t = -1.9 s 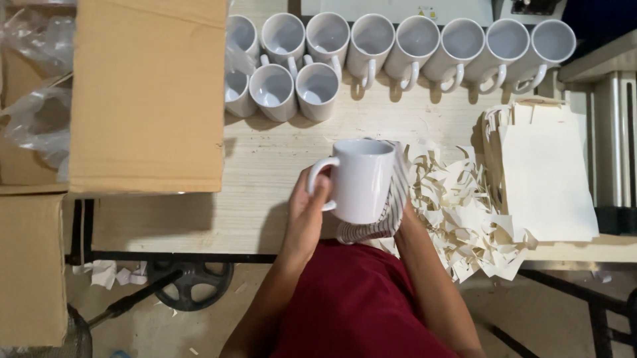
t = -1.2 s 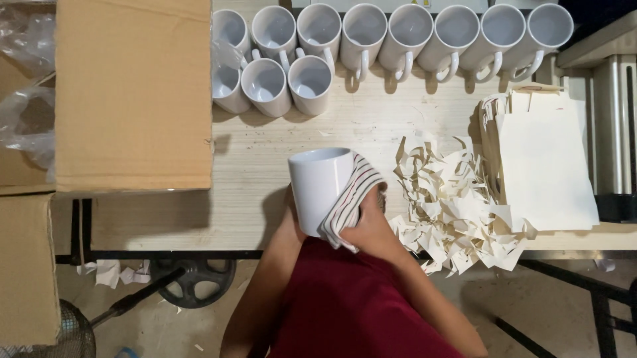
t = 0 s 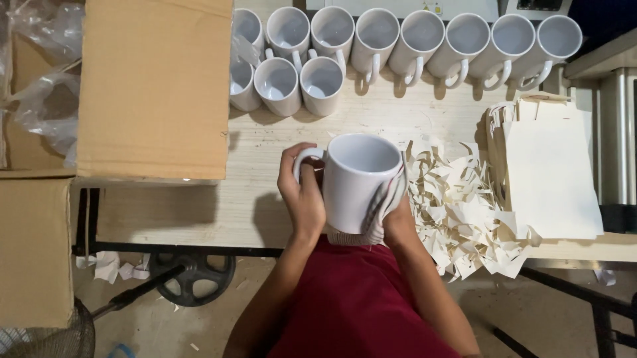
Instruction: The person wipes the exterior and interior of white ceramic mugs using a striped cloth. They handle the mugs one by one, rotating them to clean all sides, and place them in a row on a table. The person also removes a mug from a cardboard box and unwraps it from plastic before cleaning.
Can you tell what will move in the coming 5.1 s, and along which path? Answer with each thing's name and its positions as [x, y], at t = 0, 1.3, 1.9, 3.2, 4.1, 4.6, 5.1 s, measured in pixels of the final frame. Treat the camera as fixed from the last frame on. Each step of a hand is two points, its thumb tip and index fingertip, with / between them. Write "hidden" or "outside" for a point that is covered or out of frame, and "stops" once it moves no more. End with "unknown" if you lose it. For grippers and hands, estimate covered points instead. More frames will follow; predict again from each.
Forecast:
white ceramic mug: [360, 184] [331, 181] [382, 190] [347, 188] [344, 187] [338, 183] [347, 199]
striped cloth: [385, 209] [364, 156] [366, 235] [382, 184] [376, 177] [394, 171] [377, 173]
left hand: [309, 162]/[316, 148] [373, 207]/[350, 191] [335, 167]/[330, 164] [346, 181]/[330, 153] [345, 178]/[330, 162] [312, 173]/[340, 171] [344, 190]/[333, 166]
right hand: [382, 176]/[384, 157] [347, 172]/[355, 148] [386, 162]/[360, 161] [394, 158]/[372, 153] [385, 159]/[367, 152] [382, 187]/[403, 135] [370, 184]/[379, 145]

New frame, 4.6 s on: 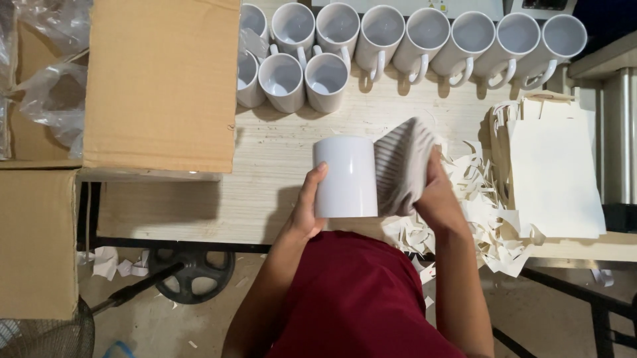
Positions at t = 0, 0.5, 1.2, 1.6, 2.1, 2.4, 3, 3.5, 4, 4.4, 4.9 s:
white ceramic mug: [345, 178] [355, 193] [350, 189] [349, 187] [354, 185] [360, 196] [334, 197] [352, 196] [347, 188] [353, 188] [352, 192]
striped cloth: [402, 167] [385, 169] [381, 185] [380, 184] [396, 175] [392, 174] [441, 192] [393, 188] [388, 195] [388, 197] [397, 192]
left hand: [321, 166]/[347, 166] [353, 184]/[341, 161] [360, 184]/[337, 157] [348, 176]/[335, 157] [324, 163]/[357, 166] [333, 176]/[358, 182] [300, 183]/[346, 183] [329, 184]/[352, 191] [323, 174]/[348, 182] [331, 176]/[348, 174] [327, 180]/[354, 176]
right hand: [390, 182]/[412, 131] [378, 179]/[387, 141] [381, 160]/[375, 143] [363, 214]/[382, 145] [387, 169]/[378, 158] [395, 156]/[383, 159] [480, 171]/[462, 161] [394, 195]/[401, 182] [385, 210]/[395, 175] [378, 217]/[397, 169] [384, 197]/[397, 158]

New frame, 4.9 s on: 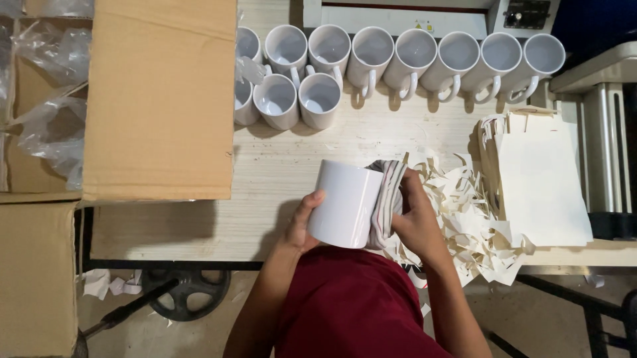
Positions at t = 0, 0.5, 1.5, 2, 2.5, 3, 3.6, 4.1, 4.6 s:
white ceramic mug: [344, 204] [344, 205] [353, 207] [369, 210] [366, 205] [354, 211] [343, 201] [342, 192] [326, 186]
striped cloth: [388, 203] [385, 201] [383, 222] [382, 206] [382, 190] [382, 173] [382, 198] [376, 205] [371, 184]
left hand: [319, 193]/[345, 188] [317, 194]/[344, 191] [348, 207]/[341, 183] [375, 236]/[355, 170] [377, 231]/[345, 168] [354, 223]/[341, 177] [329, 197]/[336, 167] [330, 189]/[334, 161] [301, 177]/[325, 168]
right hand: [376, 209]/[386, 170] [376, 208]/[376, 178] [385, 199]/[387, 193] [368, 200]/[366, 187] [377, 197]/[376, 191] [386, 191]/[391, 191] [385, 193]/[388, 185] [380, 182]/[385, 175] [373, 178]/[378, 166]

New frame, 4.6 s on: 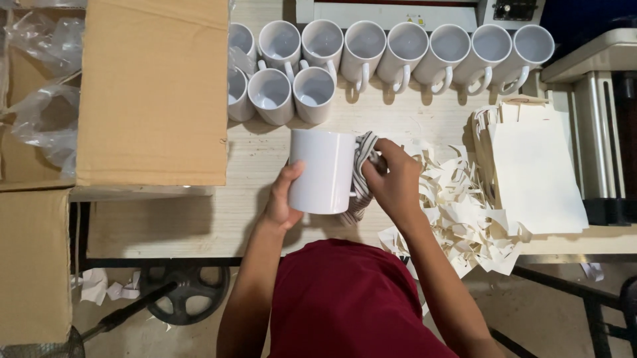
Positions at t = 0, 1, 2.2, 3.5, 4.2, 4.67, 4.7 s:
white ceramic mug: [321, 172] [322, 175] [330, 184] [334, 190] [330, 166] [330, 179] [330, 179]
striped cloth: [365, 169] [366, 170] hidden [380, 170] [366, 161] [401, 147] [405, 146]
left hand: [296, 162]/[320, 155] [296, 172]/[319, 156] [330, 220]/[306, 146] [319, 199]/[322, 153] [333, 190]/[314, 145] [343, 212]/[302, 153] [342, 211]/[302, 153]
right hand: [367, 162]/[371, 151] [369, 162]/[371, 151] [352, 180]/[341, 164] [380, 169]/[371, 153] [354, 188]/[368, 142] [439, 140]/[425, 125] [444, 142]/[430, 124]

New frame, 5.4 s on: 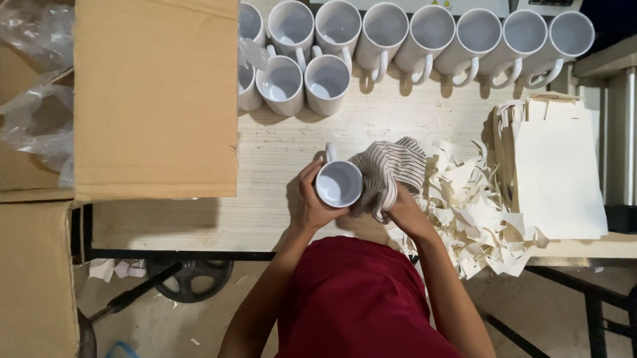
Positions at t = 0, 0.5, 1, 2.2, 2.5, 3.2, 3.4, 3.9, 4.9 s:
white ceramic mug: [338, 184] [336, 183] [346, 180] [341, 178] [340, 179] [347, 178] [347, 177] [346, 179] [362, 172]
striped cloth: [389, 173] [380, 155] [370, 156] [374, 160] [373, 161] [386, 154] [383, 153] [389, 158] [385, 191]
left hand: [351, 203]/[318, 168] [352, 206]/[318, 165] [352, 206]/[325, 159] [342, 205]/[319, 161] [345, 205]/[318, 160] [348, 202]/[322, 162] [347, 201]/[321, 163] [349, 200]/[321, 163] [346, 189]/[355, 153]
right hand: [376, 197]/[370, 187] [339, 161]/[341, 147] [359, 134]/[353, 128] [367, 163]/[372, 161] [363, 157]/[356, 159] [360, 131]/[357, 149] [360, 130]/[354, 148] [358, 130]/[358, 149] [377, 214]/[376, 191]

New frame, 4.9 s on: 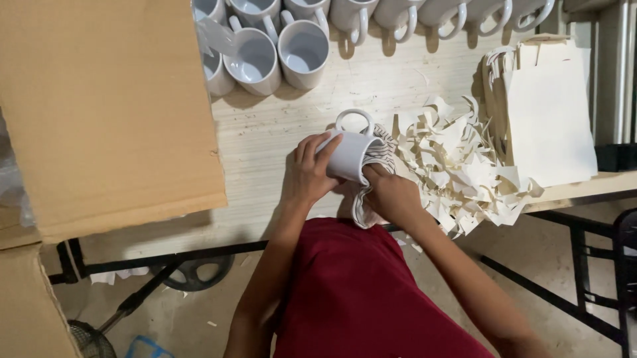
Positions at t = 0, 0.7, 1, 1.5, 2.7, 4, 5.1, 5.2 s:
white ceramic mug: [348, 155] [330, 157] [337, 155] [335, 157] [346, 154] [333, 142] [340, 155] [340, 154]
striped cloth: [374, 171] [396, 164] [372, 160] [369, 167] [347, 191] [347, 174] [381, 141] [382, 136]
left hand: [334, 174]/[339, 137] [333, 182]/[309, 130] [327, 176]/[324, 129] [332, 184]/[335, 135] [321, 169]/[347, 136] [326, 159]/[340, 131] [337, 184]/[336, 130] [337, 184]/[337, 130]
right hand: [368, 195]/[365, 172] [418, 173]/[408, 161] [360, 191]/[358, 179] [332, 181]/[329, 169] [350, 175]/[333, 166] [372, 143]/[351, 139] [368, 177]/[355, 168] [363, 175]/[350, 165]

